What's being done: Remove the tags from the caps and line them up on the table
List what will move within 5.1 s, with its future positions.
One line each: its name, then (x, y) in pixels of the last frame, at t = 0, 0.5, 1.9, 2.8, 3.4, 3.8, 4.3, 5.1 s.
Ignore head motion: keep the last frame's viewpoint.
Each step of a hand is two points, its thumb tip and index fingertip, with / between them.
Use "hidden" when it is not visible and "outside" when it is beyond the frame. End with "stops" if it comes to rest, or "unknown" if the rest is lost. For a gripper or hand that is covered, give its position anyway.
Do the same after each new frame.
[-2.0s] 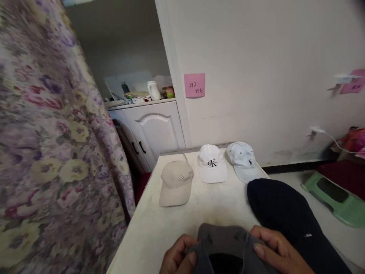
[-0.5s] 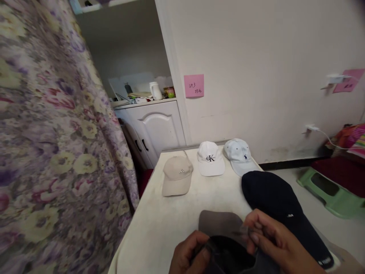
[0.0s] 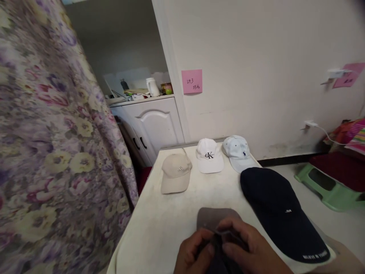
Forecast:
right hand: (223, 246)/(217, 234) (221, 243)/(219, 240) (221, 229)/(226, 240) (219, 244)/(225, 251) (220, 243)/(222, 247) (223, 251)/(229, 257) (224, 248)/(228, 255) (223, 253)/(231, 264)

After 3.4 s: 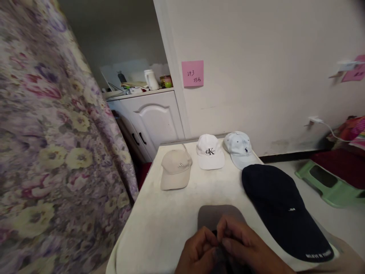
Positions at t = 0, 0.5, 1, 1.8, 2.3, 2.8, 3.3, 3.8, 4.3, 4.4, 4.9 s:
gray cap with "Always" lettering: (219, 232) (221, 236) (220, 236) (220, 237) (222, 240) stops
left hand: (223, 247)/(215, 253) (226, 252)/(216, 258) (224, 256)/(219, 264) (227, 260)/(221, 269) (231, 262)/(223, 273) (232, 260)/(223, 273) (231, 259)/(224, 271) (233, 261)/(224, 269) (235, 266)/(230, 273) (235, 261)/(229, 271) (224, 268)/(221, 244)
right hand: (221, 244)/(223, 247) (225, 252)/(230, 257) (225, 249)/(230, 256) (225, 254)/(233, 265) (229, 263)/(235, 267) (232, 257)/(234, 264) (230, 254)/(232, 259) outside/(229, 264) (232, 268)/(233, 259) (232, 265)/(232, 258) (233, 244)/(233, 243)

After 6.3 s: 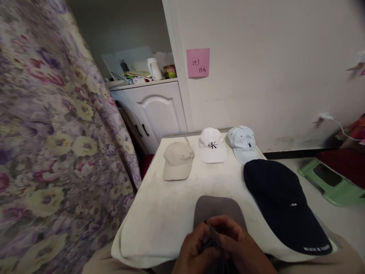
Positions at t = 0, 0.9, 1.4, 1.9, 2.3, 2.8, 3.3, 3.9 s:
left hand: (221, 253)/(224, 244) (224, 252)/(224, 251) (219, 246)/(219, 246) (217, 247)/(219, 246) (218, 247)/(222, 245) (217, 247)/(220, 244) (217, 251)/(222, 246) (221, 254)/(225, 250)
right hand: (217, 238)/(211, 225) (220, 226)/(222, 239) (217, 232)/(218, 234) (224, 236)/(223, 234) (227, 238)/(223, 236) (231, 238)/(222, 240) (231, 240)/(221, 238) (231, 240)/(226, 243)

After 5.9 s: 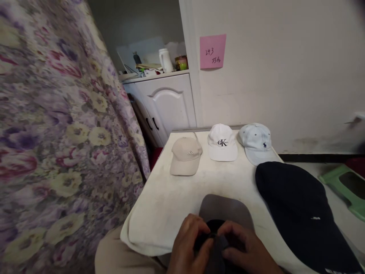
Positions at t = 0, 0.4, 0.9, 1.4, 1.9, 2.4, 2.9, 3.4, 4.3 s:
gray cap with "Always" lettering: (220, 233) (220, 238) (219, 240) (219, 240) (220, 243) (219, 244) stops
right hand: (226, 256)/(220, 245) (226, 262)/(220, 251) (223, 265)/(215, 256) (227, 263)/(220, 252) (232, 266)/(221, 257) (231, 267)/(217, 254) (228, 268)/(217, 258) (229, 268)/(218, 255) (226, 261)/(228, 256)

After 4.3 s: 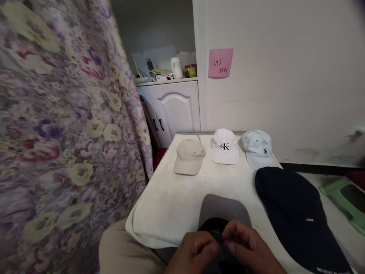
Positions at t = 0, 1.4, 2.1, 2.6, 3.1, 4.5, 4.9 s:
gray cap with "Always" lettering: (220, 234) (225, 233) (217, 174) (216, 173) (217, 176) (218, 179) (217, 175)
left hand: (219, 247)/(220, 263) (202, 202)/(202, 206) (193, 155)/(200, 156) (201, 163)/(200, 161) (200, 159)/(204, 160) (196, 163)/(202, 162) (198, 167)/(204, 163)
right hand: (225, 246)/(227, 244) (244, 208)/(243, 216) unknown

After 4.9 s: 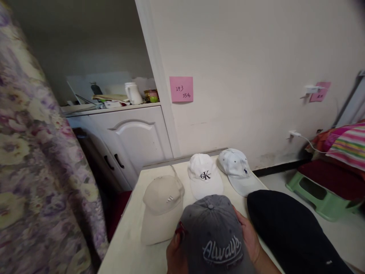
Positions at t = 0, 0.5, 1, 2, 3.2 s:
left hand: (184, 233)/(191, 223) (178, 234)/(186, 226) (176, 232)/(194, 225) (189, 223)/(193, 219) (194, 210)/(197, 206)
right hand: (226, 207)/(215, 212) (226, 208)/(214, 211) (224, 208)/(214, 209) (234, 208)/(224, 209) (232, 202)/(226, 201)

